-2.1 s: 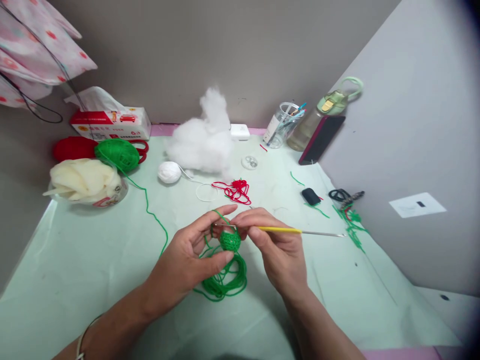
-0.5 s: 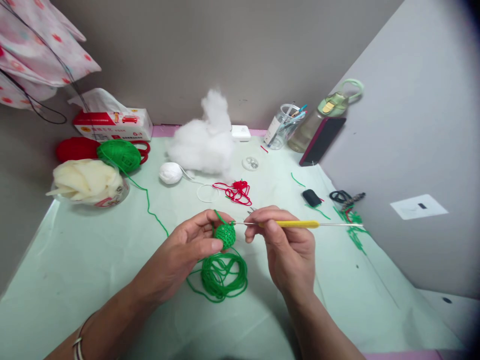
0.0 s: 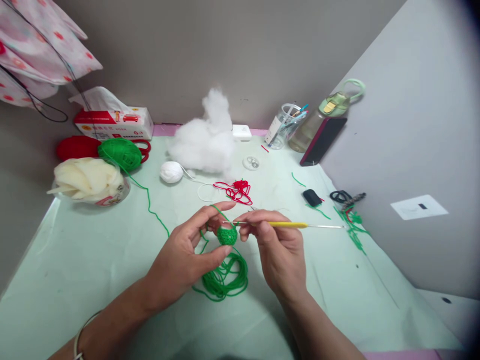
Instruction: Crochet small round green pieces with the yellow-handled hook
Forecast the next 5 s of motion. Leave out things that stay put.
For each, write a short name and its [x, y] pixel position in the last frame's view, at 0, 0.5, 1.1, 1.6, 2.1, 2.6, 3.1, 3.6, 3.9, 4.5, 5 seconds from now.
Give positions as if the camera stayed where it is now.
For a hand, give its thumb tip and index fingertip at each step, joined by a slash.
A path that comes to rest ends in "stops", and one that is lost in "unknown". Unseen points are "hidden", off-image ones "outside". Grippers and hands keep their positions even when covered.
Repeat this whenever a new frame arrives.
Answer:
yellow-handled crochet hook: [285, 224] [289, 216] [288, 234] [288, 283] [298, 275] [292, 215] [289, 215] [285, 226] [277, 213] [282, 220] [281, 218]
small round green crochet piece: [227, 235] [225, 236] [222, 236] [231, 240] [236, 241] [221, 238] [229, 246] [231, 238] [226, 239] [222, 237] [221, 239]
left hand: [233, 244]/[234, 206] [229, 246]/[238, 212] [224, 240]/[239, 214] [235, 240]/[234, 206] [239, 241]/[243, 211] [226, 242]/[234, 206] [229, 241]/[245, 209] [242, 248]/[240, 207] [234, 245]/[237, 206] [227, 241]/[236, 210] [226, 244]/[239, 223]
right hand: [259, 220]/[248, 220] [264, 220]/[249, 225] [253, 232]/[235, 232] [249, 250]/[235, 242] [255, 248]/[243, 239] [271, 217]/[260, 222] [271, 211]/[259, 220] [252, 228]/[240, 227] [263, 215]/[249, 225] [257, 222]/[241, 227] [260, 222]/[246, 229]

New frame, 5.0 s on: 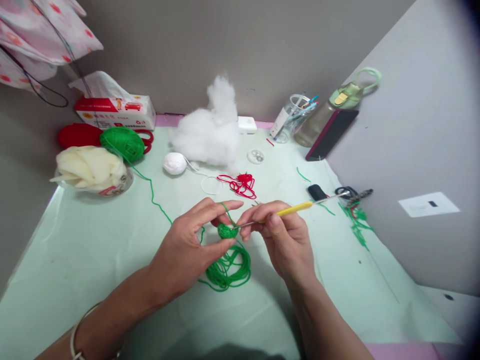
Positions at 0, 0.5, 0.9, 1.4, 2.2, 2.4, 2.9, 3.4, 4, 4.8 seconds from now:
yellow-handled crochet hook: [291, 210] [281, 223] [292, 264] [309, 229] [296, 210] [295, 211] [299, 225] [304, 224] [271, 297] [311, 256]
small round green crochet piece: [227, 231] [225, 231] [226, 228] [230, 232] [235, 240] [234, 238] [230, 231] [232, 236] [229, 231] [237, 234]
left hand: [231, 236]/[245, 215] [229, 233]/[243, 208] [232, 230]/[237, 199] [239, 237]/[240, 199] [248, 245]/[243, 207] [248, 242]/[237, 193] [239, 235]/[226, 183] [244, 237]/[222, 179] [239, 235]/[221, 182] [242, 230]/[234, 189]
right hand: [269, 214]/[254, 221] [249, 225]/[235, 235] [249, 241]/[231, 236] [273, 227]/[254, 226] [277, 213]/[261, 223] [271, 214]/[261, 223] [266, 224]/[253, 223] [271, 223]/[259, 226] [237, 250]/[225, 241] [259, 234]/[251, 226]

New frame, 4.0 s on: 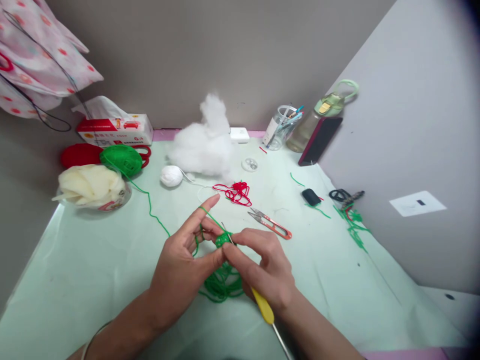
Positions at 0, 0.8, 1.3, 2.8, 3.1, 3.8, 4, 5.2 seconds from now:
yellow-handled crochet hook: [262, 303] [296, 260] [291, 223] [275, 225] [273, 216] [260, 277] [265, 295] [281, 225]
small round green crochet piece: [223, 240] [230, 243] [217, 242] [226, 238] [223, 241] [224, 227] [228, 237] [219, 239]
left hand: [233, 244]/[215, 193] [234, 239]/[227, 199] [226, 245]/[229, 204] [236, 242]/[228, 200] [238, 241]/[230, 203] [225, 224]/[222, 200] [229, 229]/[235, 207] [219, 224]/[240, 213]
right hand: [231, 258]/[217, 250] [250, 242]/[239, 234] [265, 223]/[255, 226] [249, 226]/[238, 226] [253, 222]/[242, 227] [236, 243]/[217, 236] [239, 250]/[221, 249] [255, 227]/[244, 228]

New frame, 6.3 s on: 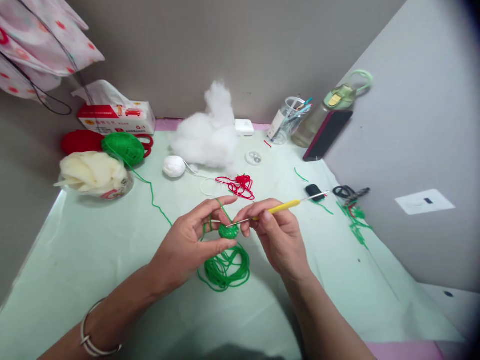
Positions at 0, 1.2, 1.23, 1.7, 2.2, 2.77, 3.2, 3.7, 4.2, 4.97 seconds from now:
yellow-handled crochet hook: [281, 207] [273, 260] [266, 269] [291, 250] [266, 289] [298, 220] [288, 210] [292, 245] [291, 213] [271, 292]
small round green crochet piece: [229, 231] [222, 224] [222, 223] [227, 218] [234, 227] [224, 226] [218, 235] [230, 229] [229, 233] [234, 229]
left hand: [238, 239]/[237, 198] [233, 226]/[231, 196] [232, 223]/[230, 195] [231, 220]/[226, 193] [236, 222]/[235, 197] [231, 228]/[232, 197] [223, 213]/[246, 211] [240, 240]/[238, 201] [238, 243]/[236, 201] [236, 220]/[242, 202]
right hand: [262, 210]/[249, 215] [241, 234]/[224, 232] [239, 235]/[223, 232] [251, 228]/[236, 225] [239, 241]/[225, 238] [267, 216]/[257, 215] [271, 210]/[262, 215] [249, 228]/[236, 224] [269, 218]/[256, 225] [241, 246]/[230, 241]

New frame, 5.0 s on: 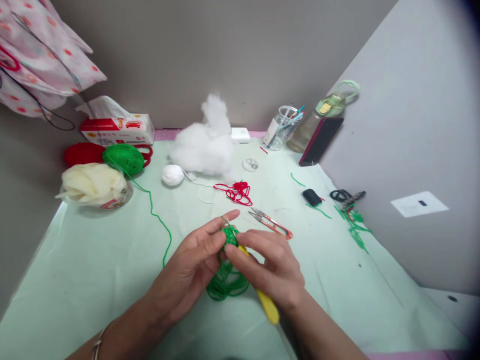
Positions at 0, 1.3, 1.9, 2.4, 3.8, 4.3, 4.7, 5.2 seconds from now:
yellow-handled crochet hook: [265, 300] [285, 214] [277, 219] [281, 249] [294, 236] [280, 216] [276, 217] [278, 235]
small round green crochet piece: [229, 237] [224, 249] [227, 240] [221, 239] [215, 243] [218, 241] [212, 245] [223, 238]
left hand: [230, 228]/[238, 209] [225, 234]/[244, 214] [239, 246]/[233, 208] [235, 241]/[228, 208] [218, 230]/[232, 203] [221, 225]/[233, 205] [219, 222]/[240, 216] [236, 247]/[230, 206]
right hand: [236, 253]/[225, 250] [269, 218]/[257, 228] [253, 220]/[243, 226] [241, 240]/[226, 241] [261, 234]/[249, 232] [261, 218]/[252, 222] [259, 217]/[251, 226] [246, 231]/[234, 230]

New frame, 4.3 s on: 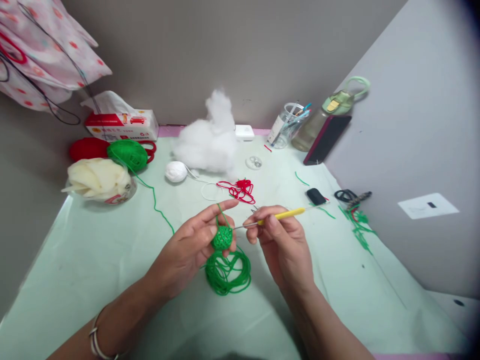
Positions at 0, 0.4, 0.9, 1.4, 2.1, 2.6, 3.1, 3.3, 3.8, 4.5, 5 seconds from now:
yellow-handled crochet hook: [286, 214] [281, 215] [284, 233] [286, 243] [291, 233] [289, 240] [286, 226] [290, 222] [299, 235] [278, 305] [310, 250]
small round green crochet piece: [222, 238] [216, 242] [227, 235] [229, 233] [232, 235] [227, 235] [225, 237] [226, 235] [227, 235] [235, 238] [222, 233]
left hand: [225, 222]/[237, 202] [223, 219]/[244, 214] [240, 244]/[234, 203] [239, 236]/[232, 197] [241, 244]/[241, 204] [237, 246]/[236, 201] [238, 247]/[235, 198] [238, 242]/[235, 199] [236, 238]/[230, 191] [238, 234]/[242, 205] [225, 226]/[234, 199]
right hand: [266, 215]/[257, 219] [264, 215]/[256, 223] [250, 228]/[238, 227] [244, 234]/[234, 230] [252, 229]/[247, 228] [250, 233]/[240, 229] [262, 226]/[249, 227] [268, 222]/[254, 227] [264, 231]/[246, 237] [243, 254]/[235, 249] [266, 236]/[254, 232]

